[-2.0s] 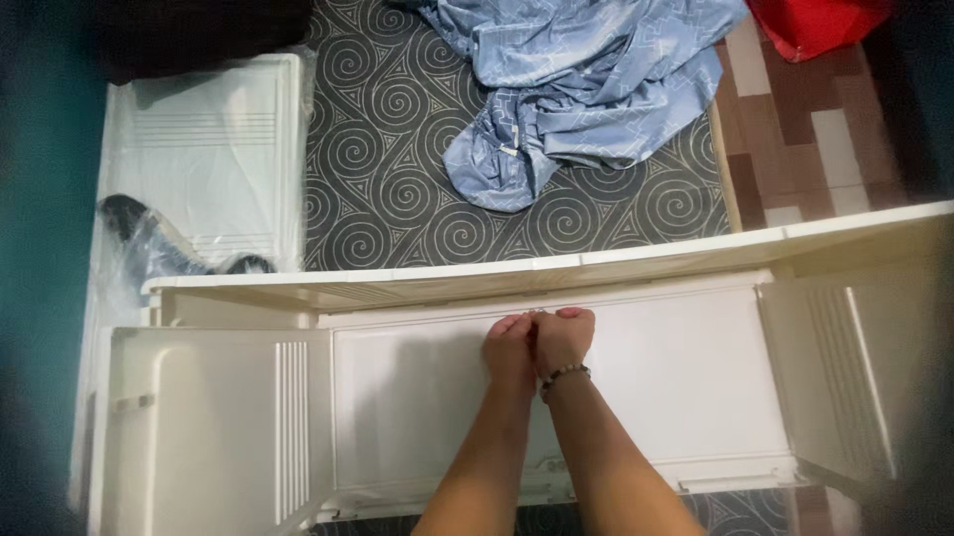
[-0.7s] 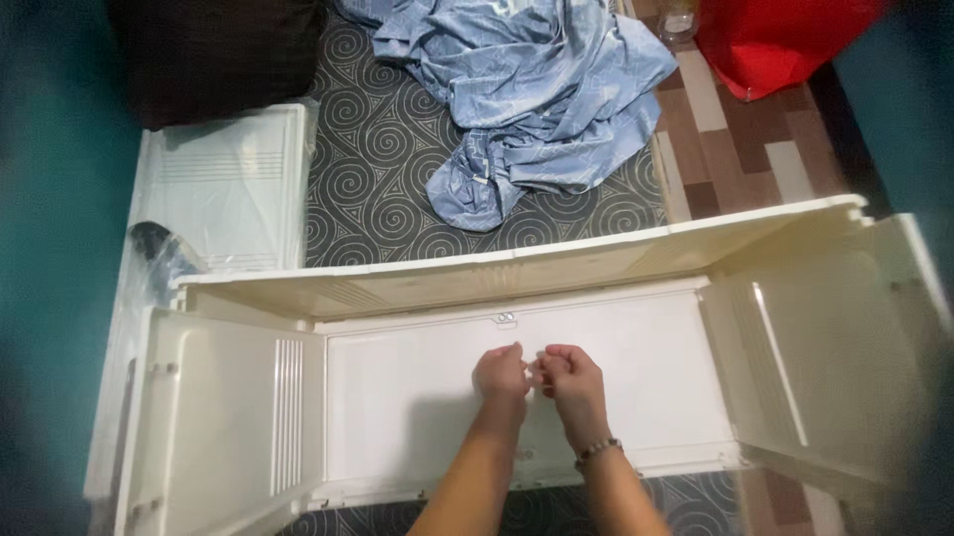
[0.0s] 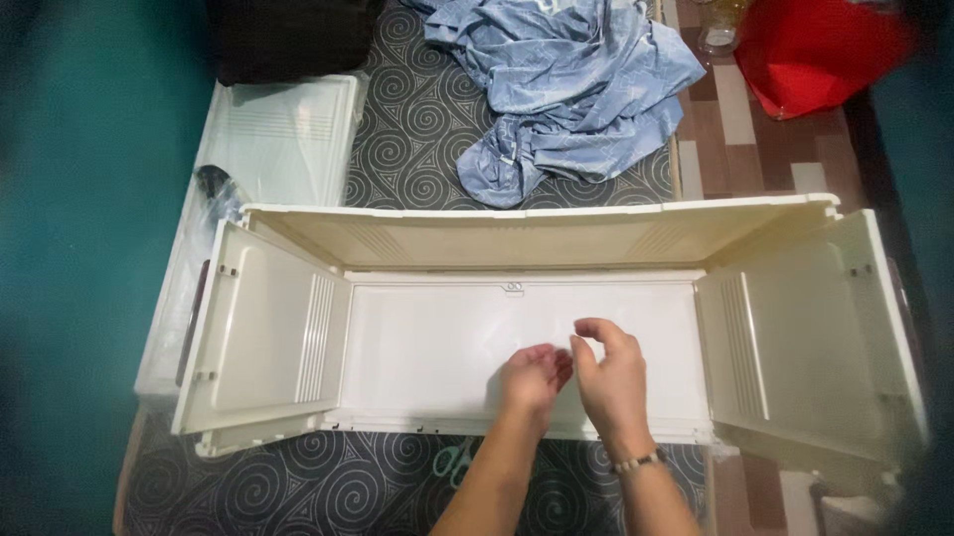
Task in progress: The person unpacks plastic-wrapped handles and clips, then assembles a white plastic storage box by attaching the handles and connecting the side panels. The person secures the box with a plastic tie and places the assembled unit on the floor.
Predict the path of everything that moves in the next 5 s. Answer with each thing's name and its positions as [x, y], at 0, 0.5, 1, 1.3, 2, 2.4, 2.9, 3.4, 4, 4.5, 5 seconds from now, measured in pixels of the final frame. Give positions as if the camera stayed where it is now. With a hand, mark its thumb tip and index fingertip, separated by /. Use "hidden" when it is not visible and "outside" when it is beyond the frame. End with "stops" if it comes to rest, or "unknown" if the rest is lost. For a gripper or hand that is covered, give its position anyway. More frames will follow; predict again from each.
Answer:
white plastic box door with brown handle: [812, 339] [812, 339] [812, 339] [812, 339] [788, 338] [690, 340] [650, 380] [662, 376] stops
white plastic box door with brown handle: [265, 331] [265, 331] [265, 331] [265, 331] [265, 331] [265, 331] [265, 331] [321, 326] [430, 353] [457, 360] [457, 360]
small plastic clip: [558, 360] [548, 353] [556, 371] [571, 388] hidden hidden hidden hidden hidden hidden [641, 479]
left hand: [547, 351]/[553, 348] [541, 343]/[557, 352] [560, 369]/[564, 363] [569, 391]/[570, 378] [598, 408]/[604, 394] [585, 411]/[587, 405] [458, 415]/[455, 408] [308, 414]/[238, 409] [480, 420]/[474, 377] [543, 418]/[545, 399] [628, 469]/[630, 453]
right hand: [578, 339]/[582, 327] [557, 364]/[559, 352] [559, 376]/[560, 363] [572, 396]/[576, 375] [830, 421]/[883, 381] [690, 434]/[701, 406] [584, 437]/[600, 403] [560, 456]/[575, 423] [551, 441]/[566, 419] [574, 453]/[578, 439] [660, 507]/[663, 494]

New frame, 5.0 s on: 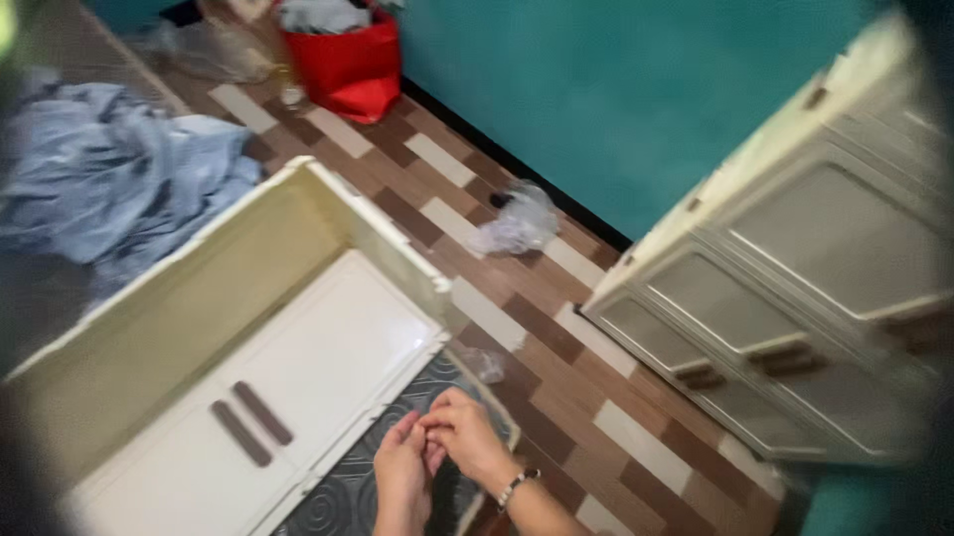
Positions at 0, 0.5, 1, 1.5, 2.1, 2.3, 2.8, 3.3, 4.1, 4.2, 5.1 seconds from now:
white plastic box door with brown handle: [335, 350] [335, 350] [335, 350] [335, 350] [335, 350] [335, 350] [335, 350] [335, 350] [335, 350] [335, 350] [238, 347]
cream cabinet door with brown handle: [733, 417] [733, 417] [733, 417] [709, 376] [697, 390] [692, 377] [693, 386] hidden hidden hidden hidden
small plastic clip: [422, 426] [569, 392] hidden hidden hidden hidden hidden [463, 381] hidden hidden hidden
left hand: [418, 426]/[418, 413] [566, 387]/[566, 391] [621, 361]/[617, 361] [633, 356]/[629, 359] [620, 364]/[619, 356] [590, 381]/[589, 379] [550, 426]/[549, 418] [458, 396]/[452, 383] [219, 521]/[216, 508] [243, 505]/[243, 494] outside
right hand: [433, 433]/[428, 422] [584, 406]/[579, 391] [651, 355]/[646, 363] [631, 370]/[623, 374] [627, 388]/[612, 391] [637, 360]/[626, 364] [617, 388]/[621, 387] [478, 380]/[472, 375] [273, 434]/[285, 401] [258, 411]/[267, 378] [252, 384]/[258, 381]

